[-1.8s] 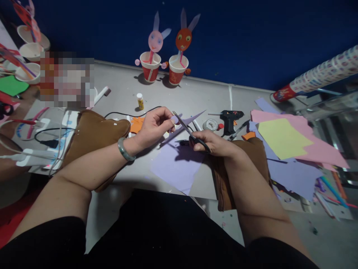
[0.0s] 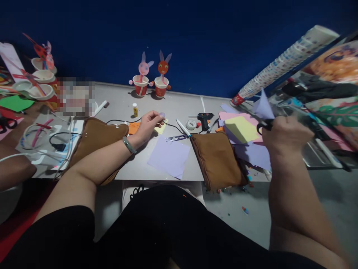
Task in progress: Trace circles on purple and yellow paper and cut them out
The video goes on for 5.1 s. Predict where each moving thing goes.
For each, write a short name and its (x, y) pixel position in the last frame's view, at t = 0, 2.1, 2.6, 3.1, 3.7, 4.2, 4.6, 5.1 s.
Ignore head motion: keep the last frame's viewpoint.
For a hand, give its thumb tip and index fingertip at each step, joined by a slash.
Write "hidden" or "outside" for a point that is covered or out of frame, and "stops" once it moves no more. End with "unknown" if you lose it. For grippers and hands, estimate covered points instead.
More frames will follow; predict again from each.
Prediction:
black-handled scissors: (265, 124) (184, 114) stops
purple paper sheet: (263, 108) (240, 122) stops
small purple paper circle: (162, 116) (174, 121) (173, 121) (174, 122) (174, 122) (174, 121) (172, 122) (171, 123)
right hand: (262, 126)/(265, 127) (170, 118)/(174, 121) (171, 119)/(175, 121) (172, 119)/(175, 122) (172, 120)/(175, 122) (172, 120)/(174, 123) stops

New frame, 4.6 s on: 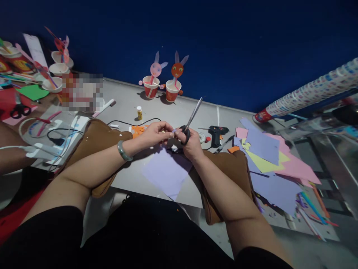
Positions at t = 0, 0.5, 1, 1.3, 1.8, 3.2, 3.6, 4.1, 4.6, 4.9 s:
black-handled scissors: (190, 123) (190, 124) (181, 130) (174, 134) (172, 135) (191, 129) (192, 129) (193, 129) (176, 134) (170, 136)
small purple paper circle: (175, 132) (173, 134) (169, 124) (169, 121) (169, 124) (174, 134) (174, 135) (175, 136) (168, 122) (167, 121)
left hand: (174, 135)/(172, 133) (174, 135)/(170, 136) (173, 125)/(167, 128) (171, 121)/(166, 125) (172, 125)/(167, 128) (174, 134)/(172, 138) (173, 135)/(172, 137) (175, 136)/(171, 139) (172, 122)/(166, 126) (171, 121)/(165, 126)
right hand: (173, 131)/(175, 134) (173, 133)/(175, 135) (168, 139)/(176, 140) (167, 146)/(170, 145) (165, 146)/(168, 146) (174, 135)/(176, 137) (174, 134)/(177, 138) (175, 134)/(177, 139) (168, 143)/(169, 143) (164, 146)/(166, 148)

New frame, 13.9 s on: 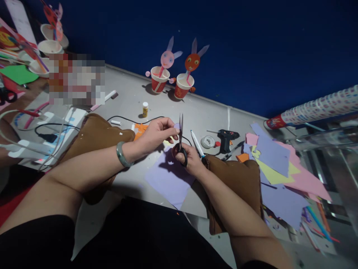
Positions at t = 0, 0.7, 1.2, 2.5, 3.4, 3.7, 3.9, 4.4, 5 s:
left hand: (180, 130)/(174, 131) (180, 129)/(173, 130) (180, 128)/(173, 129) (180, 125)/(171, 127) (179, 126)/(173, 128) (179, 128)/(173, 131) (180, 130)/(174, 132) (180, 129)/(174, 131) (179, 121)/(173, 129)

